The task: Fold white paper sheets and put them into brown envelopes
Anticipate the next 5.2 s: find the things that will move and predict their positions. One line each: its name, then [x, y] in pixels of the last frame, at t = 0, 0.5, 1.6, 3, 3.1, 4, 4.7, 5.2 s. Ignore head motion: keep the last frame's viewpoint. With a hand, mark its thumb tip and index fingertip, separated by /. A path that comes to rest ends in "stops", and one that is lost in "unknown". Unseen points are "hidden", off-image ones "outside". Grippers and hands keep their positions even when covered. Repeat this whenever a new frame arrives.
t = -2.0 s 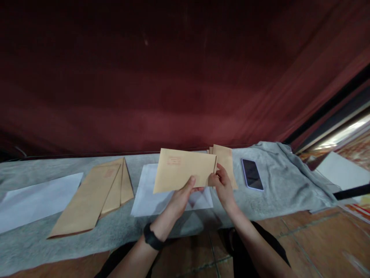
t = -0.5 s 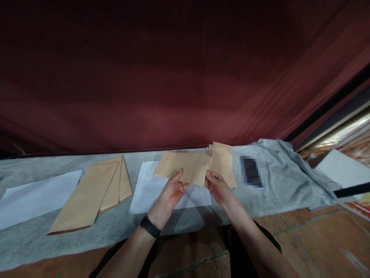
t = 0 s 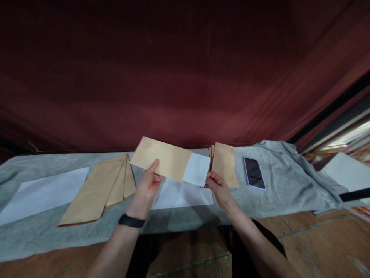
brown envelope: [139, 179] [91, 191] stops
brown envelope: [224, 164] [224, 164] [224, 164] [225, 162] [224, 161] [184, 174] [186, 171] [176, 167]
white paper sheet: [197, 169] [195, 175] [182, 171] [164, 185] stops
right hand: [205, 177]/[205, 180] [208, 176]/[211, 181] [215, 168]/[216, 167] [223, 178]/[227, 175] [226, 178]/[226, 176] [215, 176]/[217, 164] [212, 172]/[208, 175] [210, 175]/[211, 179]

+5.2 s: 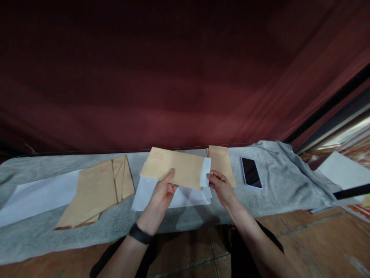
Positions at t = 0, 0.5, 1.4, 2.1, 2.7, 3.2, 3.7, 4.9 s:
brown envelope: [174, 168] [153, 176] [96, 198] stops
white paper sheet: [205, 171] [199, 171] [192, 186] [200, 202] [197, 191] [195, 196] [199, 195] [175, 189]
right hand: [207, 175]/[209, 179] [213, 173]/[216, 179] [208, 175]/[208, 178] [206, 184]/[208, 185] [201, 187]/[200, 183] [199, 196]/[196, 183] [206, 184]/[202, 188] unknown

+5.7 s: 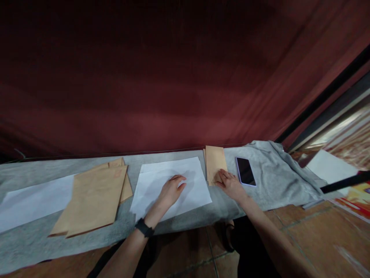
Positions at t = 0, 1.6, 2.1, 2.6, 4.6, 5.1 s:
brown envelope: [217, 164] [176, 166] [141, 182] [90, 207] stops
brown envelope: hidden [216, 164] [216, 164] [216, 164] [216, 165] [226, 159]
white paper sheet: hidden hidden [191, 171] [190, 183] [172, 190] [172, 190]
left hand: [183, 185]/[188, 181] [177, 166]/[180, 164] unknown
right hand: [217, 182]/[217, 175] [200, 173]/[199, 174] [205, 175]/[203, 176] [203, 171]/[201, 177] [216, 186]/[218, 176] [231, 169]/[227, 168]

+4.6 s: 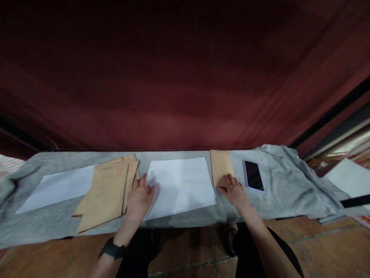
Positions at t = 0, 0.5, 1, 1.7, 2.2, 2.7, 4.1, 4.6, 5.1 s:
brown envelope: [222, 167] [232, 161] [194, 179] [184, 168] hidden hidden [105, 193] stops
white paper sheet: hidden hidden hidden hidden [205, 176] [200, 175] [193, 177] [195, 179] [195, 185]
left hand: [154, 185]/[147, 176] [196, 181]/[195, 178] [204, 184]/[199, 176] [186, 169]/[189, 165] unknown
right hand: [221, 187]/[224, 178] [237, 172]/[233, 170] [214, 181]/[217, 167] [208, 177]/[206, 177] [207, 182]/[207, 184] [214, 177]/[216, 180] [204, 182]/[210, 189] [195, 190]/[201, 196] [207, 178]/[205, 178]

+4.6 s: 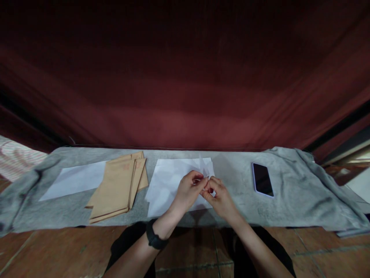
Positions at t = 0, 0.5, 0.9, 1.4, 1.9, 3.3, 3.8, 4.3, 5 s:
white paper sheet: [201, 179] [200, 185] [200, 181] [205, 182] [193, 180] [190, 178] [207, 169] stops
left hand: [206, 179]/[206, 181] [197, 182]/[199, 187] [204, 200]/[209, 200] [204, 192]/[204, 197] unknown
right hand: [200, 190]/[206, 196] [213, 179]/[211, 178] [210, 185]/[212, 191] [214, 184]/[214, 187] [211, 183]/[206, 185] [202, 182]/[205, 187] [205, 179]/[205, 183] unknown

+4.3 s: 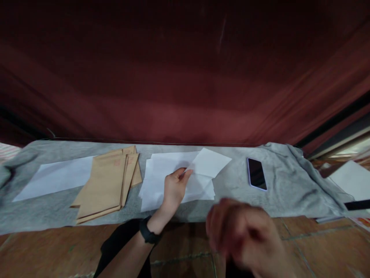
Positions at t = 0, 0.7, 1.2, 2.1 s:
white paper sheet: [207, 164] [205, 164] [191, 170] [182, 185]
left hand: [190, 170]/[188, 180] [203, 186]/[200, 169] [192, 179]/[195, 172] [160, 197]/[160, 179]

